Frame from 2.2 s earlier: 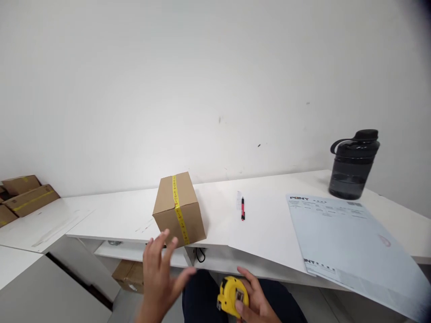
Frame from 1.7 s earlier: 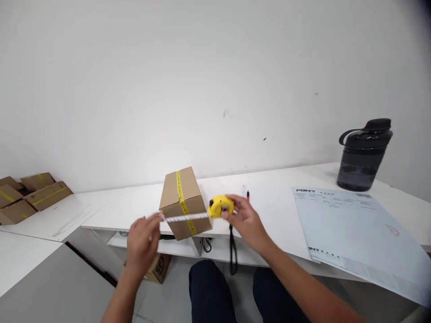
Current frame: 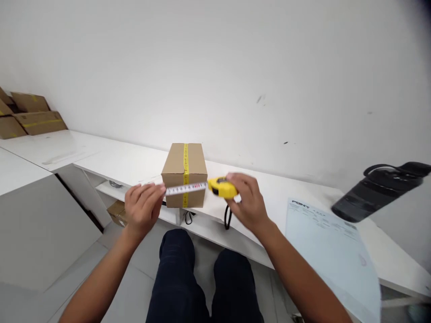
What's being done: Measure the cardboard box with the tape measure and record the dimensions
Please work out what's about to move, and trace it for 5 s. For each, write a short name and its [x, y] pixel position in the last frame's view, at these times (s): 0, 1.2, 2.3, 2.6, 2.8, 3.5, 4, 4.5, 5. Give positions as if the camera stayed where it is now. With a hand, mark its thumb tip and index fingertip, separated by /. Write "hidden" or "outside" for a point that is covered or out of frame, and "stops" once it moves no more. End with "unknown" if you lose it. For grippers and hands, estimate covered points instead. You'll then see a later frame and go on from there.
yellow tape measure: [223, 188] [226, 211] [233, 205] stops
red and black pen: [249, 189] [249, 189] [260, 182] [261, 184] [261, 184] [262, 184] [262, 185] [261, 186] [247, 189]
left hand: [164, 200]/[166, 195] [234, 221]/[223, 203] [240, 215]/[232, 200] stops
right hand: [226, 194]/[223, 180] [254, 187]/[244, 184] [244, 184]/[247, 192] [245, 184]/[249, 192] [245, 184]/[249, 192] [248, 184]/[253, 192] [249, 184]/[253, 191] [249, 184]/[254, 192] [245, 187]/[243, 183]

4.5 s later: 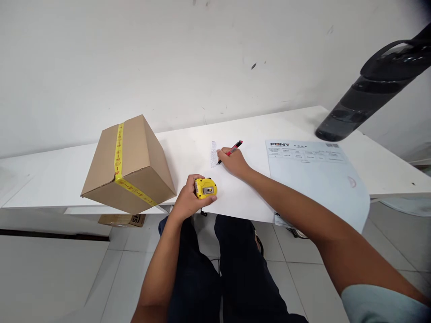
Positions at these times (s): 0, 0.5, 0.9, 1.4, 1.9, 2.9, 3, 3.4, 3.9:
yellow tape measure: [205, 188] [202, 189] [186, 213] [153, 221] [146, 222] [158, 155] [156, 155] [140, 195] [122, 201]
red and black pen: [230, 152] [217, 160] [206, 170] stops
left hand: [216, 197]/[203, 180] [212, 200]/[201, 182] [197, 216]/[177, 204] [129, 251]/[129, 241] [132, 251]/[119, 240] [96, 203]/[93, 187] [89, 204]/[90, 193] [109, 266]/[102, 288] [128, 260]/[126, 272]
right hand: [218, 152]/[226, 160] [213, 158]/[211, 153] [189, 208]/[183, 197] [141, 241]/[157, 214] [138, 227]/[152, 213] [151, 165]/[160, 153] [152, 166]/[161, 152] [147, 210]/[143, 173] [111, 229]/[137, 176]

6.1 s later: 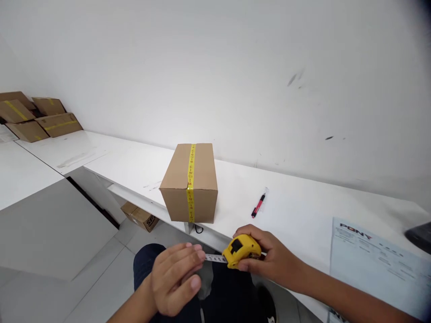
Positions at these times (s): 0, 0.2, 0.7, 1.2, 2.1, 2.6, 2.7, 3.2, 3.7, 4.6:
yellow tape measure: [242, 250] [231, 267] [217, 236] [240, 225] [296, 209] [292, 167] [290, 167] [296, 160] outside [272, 238]
cardboard box with yellow tape: [191, 182] [191, 182] [193, 182] [212, 183] [197, 164] stops
red and black pen: [259, 205] [259, 205] [259, 205] [259, 205] [259, 205] [259, 205] [259, 205] [259, 205] [259, 205] [295, 200]
left hand: [189, 275]/[204, 259] [208, 290]/[217, 294] [175, 215]/[171, 199] [193, 161]/[179, 168] [191, 199]/[205, 184] [173, 174]/[183, 157] [180, 180]/[190, 157] [161, 200]/[168, 186] outside [279, 247]/[278, 232]
right hand: [236, 266]/[235, 245] [228, 286]/[226, 263] [215, 242]/[213, 205] [240, 238]/[240, 208] [280, 213]/[291, 182] [282, 169]/[285, 148] [277, 169]/[279, 147] [285, 173]/[300, 129] outside/[276, 306] [279, 186]/[273, 198]

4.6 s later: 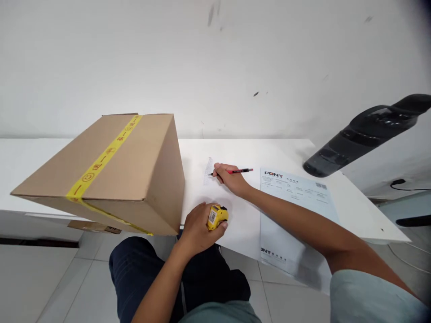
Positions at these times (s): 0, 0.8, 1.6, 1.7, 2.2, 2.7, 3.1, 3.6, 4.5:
yellow tape measure: [217, 216] [220, 222] [220, 223] [220, 223] [220, 224] [220, 222] [212, 220] [221, 224] [166, 218]
red and black pen: [232, 171] [225, 180] [226, 178] [226, 178] [227, 177] [227, 177] [221, 175] [213, 180] [213, 180]
left hand: [222, 224]/[221, 209] [226, 231]/[224, 213] [226, 231]/[225, 214] [227, 231]/[224, 214] [227, 231]/[224, 213] [227, 232]/[224, 213] [225, 233]/[220, 210] [228, 240]/[221, 215] [85, 263]/[107, 240]
right hand: [216, 163]/[214, 176] [207, 177]/[218, 187] [210, 176]/[218, 186] [210, 176]/[217, 187] [210, 176]/[219, 186] [212, 176]/[220, 186] [212, 177]/[220, 187] [224, 172]/[215, 161] [143, 251]/[141, 197]

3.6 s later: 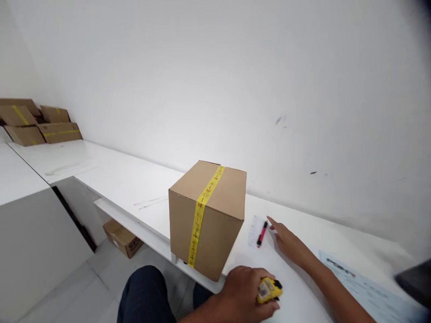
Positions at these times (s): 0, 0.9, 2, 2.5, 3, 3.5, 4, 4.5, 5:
yellow tape measure: [269, 290] [265, 227] [275, 231] [284, 231] [249, 229] [264, 211] [274, 211] [222, 252] [221, 206]
cardboard box with yellow tape: [207, 216] [207, 216] [210, 227] [199, 218] stops
left hand: [277, 317]/[271, 278] [156, 247]/[160, 241] [185, 264]/[161, 235] [201, 268]/[202, 258] [164, 238]/[171, 228] [159, 227]/[164, 214] [155, 232]/[159, 224] [214, 272]/[214, 281] [211, 242]/[225, 253]
right hand: [277, 232]/[267, 216] [241, 244]/[243, 210] [267, 231]/[259, 232] [280, 239]/[279, 221] [257, 238]/[262, 214] [272, 217]/[271, 200] [281, 215]/[279, 196] [235, 256]/[220, 227] [213, 216]/[214, 188]

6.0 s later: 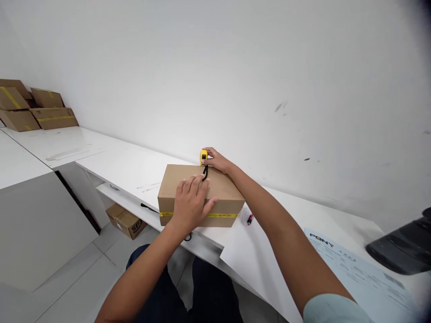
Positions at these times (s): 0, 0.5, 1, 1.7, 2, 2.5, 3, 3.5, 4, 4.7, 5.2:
yellow tape measure: [204, 158] [201, 165] [203, 168] [206, 152] [203, 156] [203, 158] [251, 163] [256, 261] [230, 306] [264, 233] [285, 210]
cardboard box with yellow tape: [201, 195] [201, 195] [201, 195] [201, 195] [201, 195] [201, 195] [201, 195] [201, 195] [201, 195] [198, 191] [213, 199]
left hand: [213, 197]/[209, 181] [200, 185]/[199, 173] [204, 217]/[200, 219] [202, 213]/[211, 206] [209, 202]/[213, 194] [206, 201]/[212, 195] [137, 238]/[139, 238] [177, 271]/[184, 273] outside/[210, 321] [148, 221]/[147, 197] [179, 209]/[168, 188]
right hand: [200, 162]/[201, 151] [199, 170]/[200, 159] [201, 175]/[200, 159] [205, 158]/[204, 147] [201, 161]/[201, 150] [200, 162]/[201, 151] [241, 167]/[250, 148] [241, 268]/[248, 253] [221, 300]/[221, 273] [260, 232]/[244, 206] [283, 204]/[276, 185]

